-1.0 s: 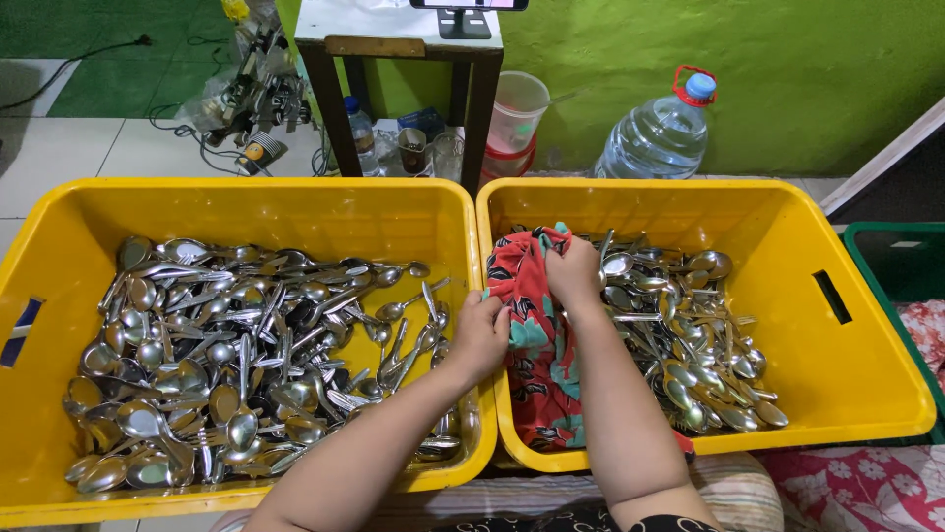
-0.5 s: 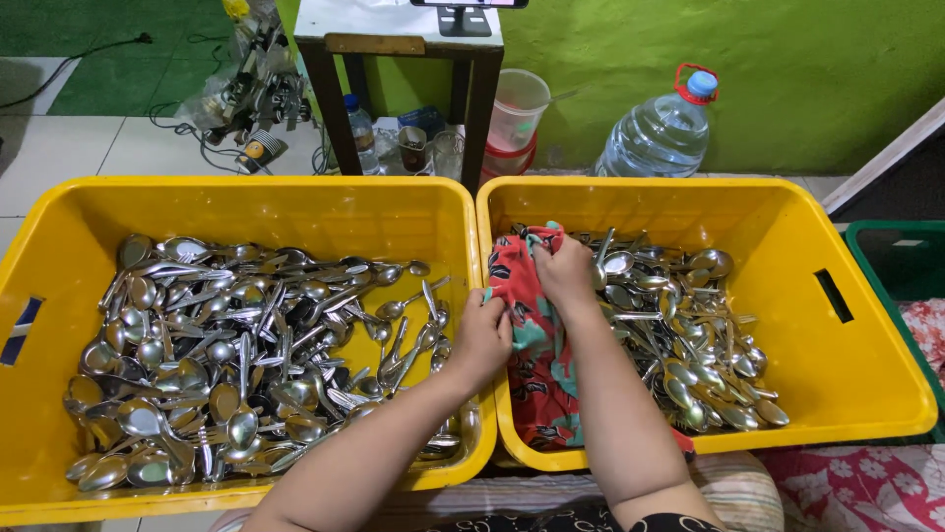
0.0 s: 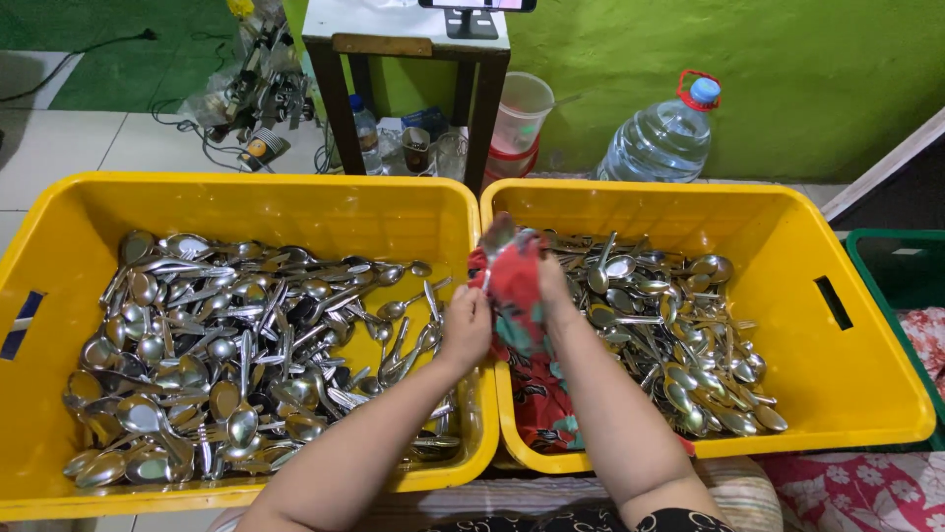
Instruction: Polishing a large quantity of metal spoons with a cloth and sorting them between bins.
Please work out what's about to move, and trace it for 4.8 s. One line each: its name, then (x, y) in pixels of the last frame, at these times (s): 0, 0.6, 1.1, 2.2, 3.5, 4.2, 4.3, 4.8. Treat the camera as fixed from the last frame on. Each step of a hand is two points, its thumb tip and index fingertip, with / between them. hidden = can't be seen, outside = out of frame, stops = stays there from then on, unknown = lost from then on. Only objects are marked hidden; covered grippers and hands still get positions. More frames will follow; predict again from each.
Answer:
left hand: (491, 299)/(494, 316) (492, 299)/(498, 321) (494, 303)/(496, 326) (503, 312)/(495, 331) (503, 317)/(494, 333) (497, 310)/(494, 326) (494, 312)/(493, 327) (502, 314)/(494, 333)
right hand: (525, 259)/(518, 265) (515, 259)/(520, 249) (534, 255)/(524, 251) (535, 250)/(537, 243) (509, 274)/(519, 256) (518, 245)/(508, 243) (505, 253)/(504, 240) (524, 248)/(524, 246)

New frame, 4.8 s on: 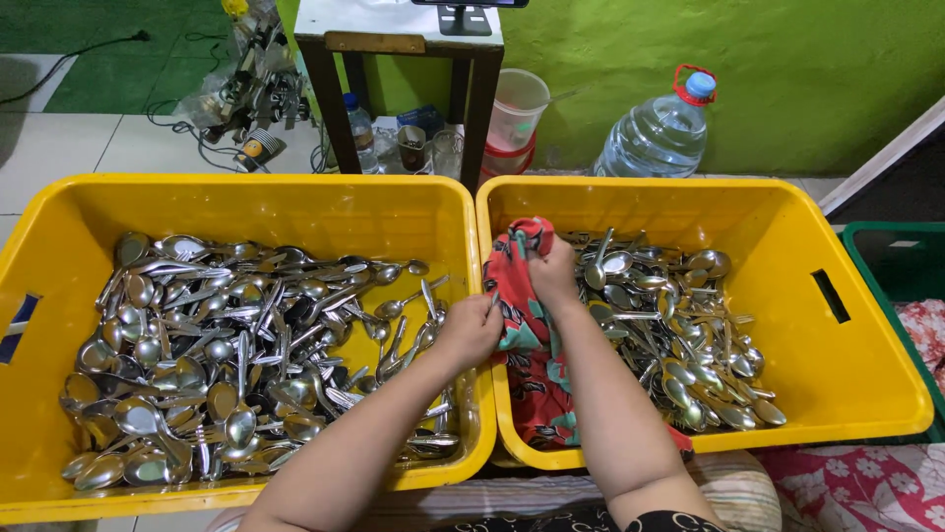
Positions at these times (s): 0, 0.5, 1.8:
right hand: (519, 244)/(519, 241) (491, 264)/(502, 229) (515, 247)/(523, 240)

